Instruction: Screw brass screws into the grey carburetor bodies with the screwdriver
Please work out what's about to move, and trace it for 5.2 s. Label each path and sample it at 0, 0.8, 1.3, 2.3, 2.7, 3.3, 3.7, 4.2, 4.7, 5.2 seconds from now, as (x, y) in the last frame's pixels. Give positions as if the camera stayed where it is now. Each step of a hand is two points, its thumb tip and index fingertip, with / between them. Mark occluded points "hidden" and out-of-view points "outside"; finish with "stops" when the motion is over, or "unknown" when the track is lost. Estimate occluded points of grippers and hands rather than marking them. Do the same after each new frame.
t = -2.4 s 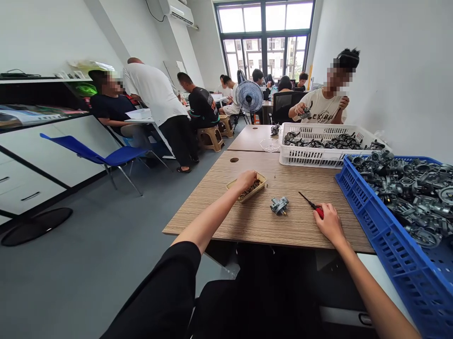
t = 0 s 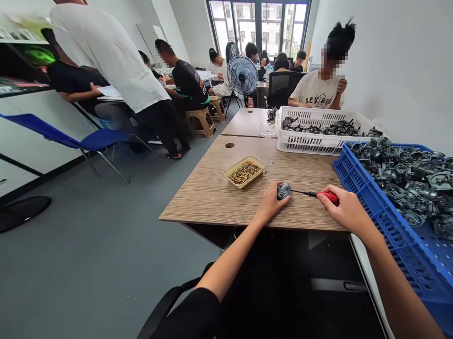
red-handled screwdriver: (317, 195) (312, 198) (313, 196) (309, 196) stops
right hand: (318, 194)/(321, 200) (313, 197)/(316, 202) (313, 194)/(316, 201) (312, 199)/(315, 193) (311, 198)/(313, 194) (311, 199)/(313, 193) (310, 199)/(312, 194) (312, 197)/(318, 196) (310, 199)/(312, 193) (311, 196)/(316, 195)

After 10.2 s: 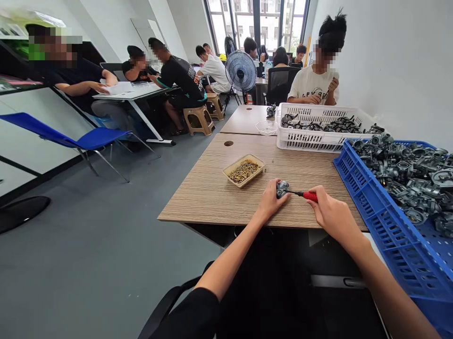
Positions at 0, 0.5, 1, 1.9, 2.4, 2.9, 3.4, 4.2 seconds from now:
red-handled screwdriver: (304, 194) (306, 194) (305, 194) (305, 195) (306, 194) (307, 194) (321, 187) (315, 188)
left hand: (288, 193)/(282, 180) (287, 193)/(282, 180) (287, 193)/(282, 180) (288, 193)/(282, 180) (287, 193)/(282, 180) (287, 193)/(282, 180) (284, 191)/(283, 180) (261, 179)/(265, 179)
right hand: (310, 199)/(311, 199) (309, 198)/(315, 198) (308, 198)/(312, 194) (310, 198)/(311, 198) (309, 196)/(315, 198) (309, 195)/(315, 197) (323, 189)/(327, 188) (272, 199)/(277, 174)

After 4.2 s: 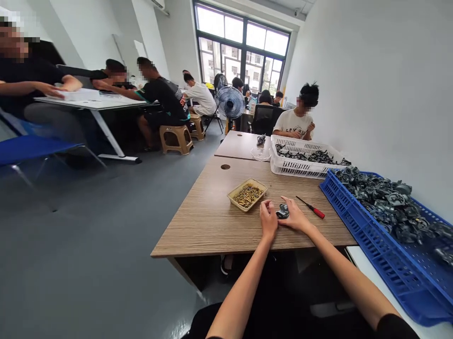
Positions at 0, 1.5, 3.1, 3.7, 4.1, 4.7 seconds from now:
grey carburetor body: (282, 212) outside hidden hidden hidden hidden
grey carburetor body: hidden hidden (436, 252) (431, 234) (427, 219) (296, 206)
left hand: (270, 202)/(272, 202) (276, 206)/(275, 205) (281, 205)/(278, 206) stops
right hand: (277, 220)/(280, 197) outside (427, 255)/(435, 249) unknown

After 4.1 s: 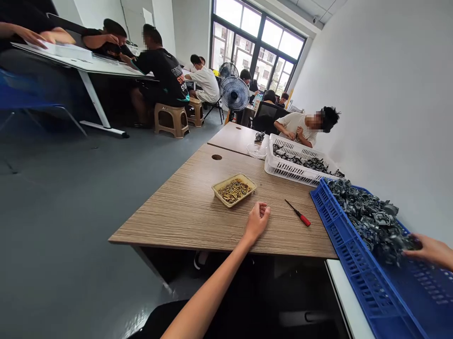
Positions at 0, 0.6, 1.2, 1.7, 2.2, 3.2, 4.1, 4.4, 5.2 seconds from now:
grey carburetor body: (411, 245) (283, 212) (280, 213) stops
left hand: (268, 207)/(266, 207) (266, 206)/(266, 207) (269, 215)/(271, 205) (277, 219)/(276, 209) (232, 182)/(237, 183) (231, 186)/(230, 187) (232, 190)/(232, 189) (230, 191)/(230, 190) (225, 184)/(228, 184)
right hand: (388, 237)/(398, 235) (284, 221)/(283, 210) (282, 220)/(282, 206) (304, 221)/(305, 220) stops

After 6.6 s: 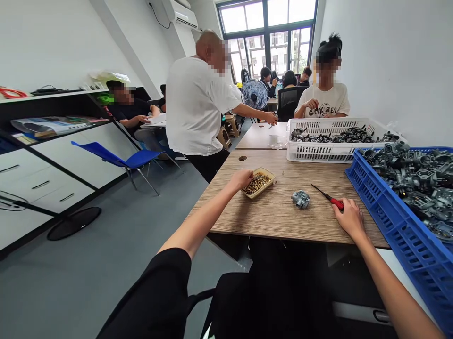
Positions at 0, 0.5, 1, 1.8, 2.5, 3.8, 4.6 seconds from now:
red-handled screwdriver: (331, 199) (330, 198) (329, 199) (329, 199) (329, 199) (329, 194) (320, 202)
left hand: (248, 179)/(252, 179) (251, 177)/(251, 180) (287, 184)/(288, 186) (300, 197)/(304, 201) (305, 205)/(301, 193) stops
right hand: (334, 204)/(336, 203) (333, 204)/(336, 203) (333, 204)/(335, 203) (334, 204)/(335, 203) (335, 203)/(335, 203) (341, 197)/(331, 190) (332, 207)/(324, 205)

